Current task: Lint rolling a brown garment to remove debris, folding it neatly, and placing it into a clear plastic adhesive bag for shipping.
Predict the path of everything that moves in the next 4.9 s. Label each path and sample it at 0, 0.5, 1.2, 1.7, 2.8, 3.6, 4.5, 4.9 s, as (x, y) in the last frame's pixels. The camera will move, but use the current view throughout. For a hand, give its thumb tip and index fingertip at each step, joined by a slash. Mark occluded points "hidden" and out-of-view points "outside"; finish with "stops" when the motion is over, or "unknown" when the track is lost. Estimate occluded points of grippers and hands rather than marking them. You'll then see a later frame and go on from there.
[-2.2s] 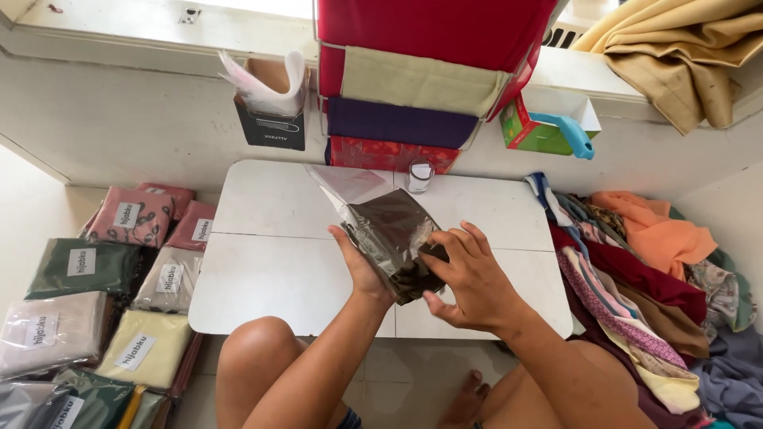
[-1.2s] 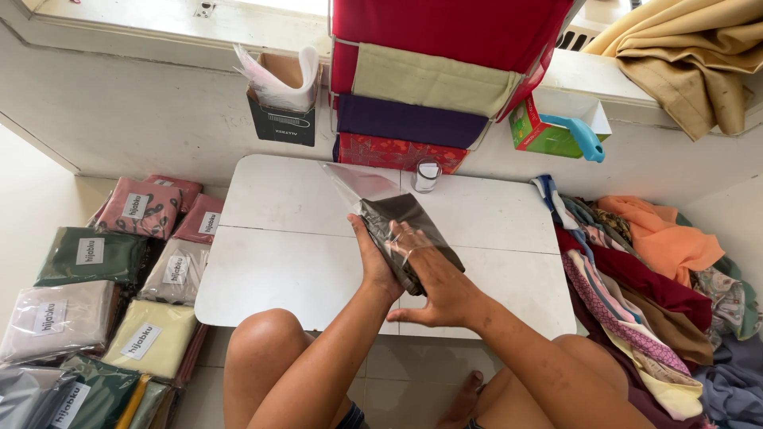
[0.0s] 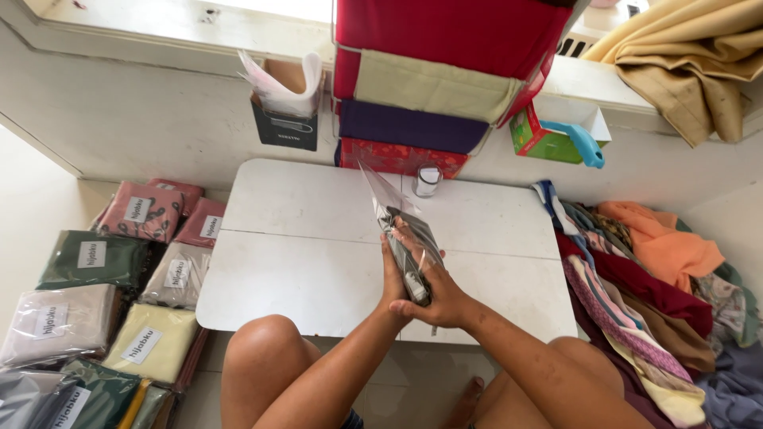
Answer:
folded brown garment in a clear plastic bag: (408, 248) (397, 245) (390, 239) (392, 239) (457, 256) (448, 264) (451, 272) (452, 280)
left hand: (378, 225)/(417, 228) (349, 237)/(398, 225) (351, 240)/(398, 228) (333, 225)/(398, 204) (441, 268)/(436, 241) (428, 258)/(424, 250) (425, 251)/(416, 250) (445, 254)/(432, 257)
right hand: (389, 306)/(399, 236) (376, 302)/(376, 258) (404, 271)/(398, 248) (410, 290)/(403, 233) (480, 262)/(483, 237) (476, 258)/(470, 246) (480, 259)/(478, 255) (479, 276)/(496, 209)

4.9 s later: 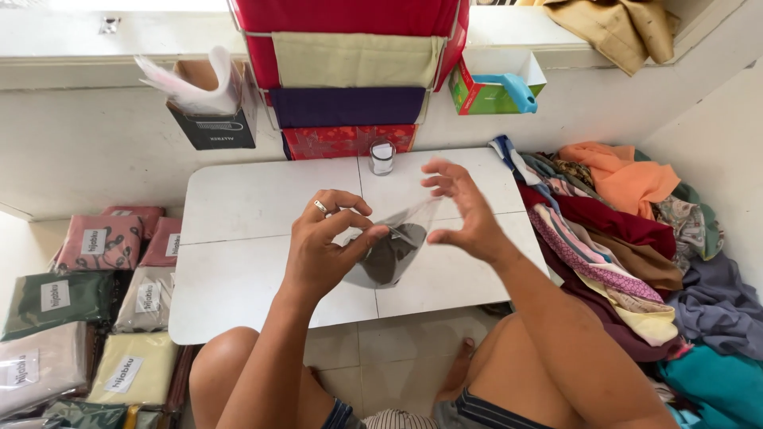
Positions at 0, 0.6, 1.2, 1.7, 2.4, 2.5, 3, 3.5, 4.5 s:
folded brown garment in a clear plastic bag: (389, 250) (365, 240) (368, 230) (359, 270) (359, 237) stops
white hijabku label: hidden hidden hidden hidden hidden hidden hidden (382, 151) (410, 200)
left hand: (384, 227)/(372, 232) (236, 164)/(241, 135) (356, 210)/(353, 220) (341, 202)/(314, 203) (380, 280)/(387, 224) (378, 270)/(379, 231) (393, 253)/(380, 229) (375, 184)/(385, 192) (405, 216)/(406, 219)
right hand: (424, 242)/(434, 172) (378, 246)/(368, 232) (382, 239)/(382, 228) (379, 239)/(398, 257) (401, 165)/(399, 160) (391, 150)/(389, 145) (383, 152)/(384, 151) (390, 160)/(388, 158) (412, 214)/(415, 209)

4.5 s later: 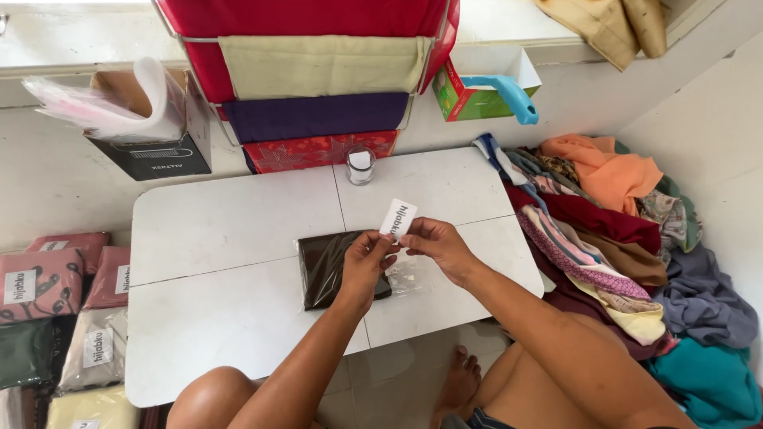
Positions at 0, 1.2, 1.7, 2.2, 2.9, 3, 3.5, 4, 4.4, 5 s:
folded brown garment in a clear plastic bag: (341, 268) (353, 268) (340, 289) stops
white hijabku label: (398, 219) (402, 249) (385, 263) (378, 267) (377, 273) (368, 281) (359, 282) (352, 288) stops
left hand: (393, 238)/(394, 239) (347, 249)/(337, 235) (346, 265)/(334, 260) (347, 261)/(334, 259) (345, 255)/(331, 261) (346, 256)/(332, 263) (347, 257)/(333, 262) (352, 266)/(335, 262) (338, 289)/(329, 259) (339, 288)/(327, 263)
right hand: (401, 236)/(404, 228) (409, 255)/(404, 251) (388, 265)/(385, 262) (383, 271)/(383, 268) (376, 281)/(380, 278) (371, 282)/(374, 281) (364, 288)/(364, 279) (362, 285)/(358, 281) (376, 257)/(372, 250) (408, 254)/(400, 235)

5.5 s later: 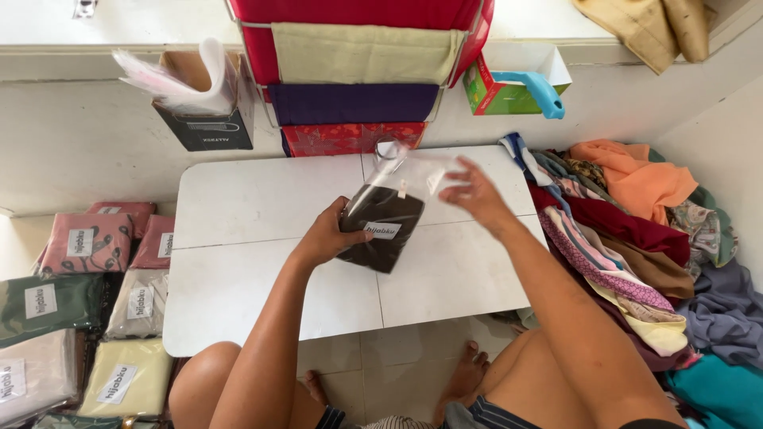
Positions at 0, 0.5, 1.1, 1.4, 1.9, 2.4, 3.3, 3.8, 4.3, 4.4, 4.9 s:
folded brown garment in a clear plastic bag: (381, 225) (391, 243) (392, 251) (392, 253) (394, 258) (394, 261) (389, 247) stops
white hijabku label: (381, 230) (389, 261) (390, 268) (390, 270) (391, 277) (392, 276) (389, 267) (390, 260) hidden hidden hidden
left hand: (373, 241)/(360, 221) (385, 248)/(381, 233) (371, 247)/(369, 238) (364, 244)/(360, 237) (358, 239)/(355, 231) (357, 243)/(353, 232) (382, 266)/(364, 239) (379, 243)/(351, 218) (387, 250)/(383, 217) (387, 251)/(383, 218) (385, 249)/(368, 213)
right hand: (438, 204)/(452, 164) (423, 241)/(417, 218) (426, 232)/(422, 222) (432, 229)/(427, 222) (432, 227)/(427, 230) (435, 234)/(434, 212) (407, 258)/(419, 229) (405, 238)/(416, 211) (389, 245)/(387, 212) (389, 246)/(387, 213) (389, 249)/(392, 207)

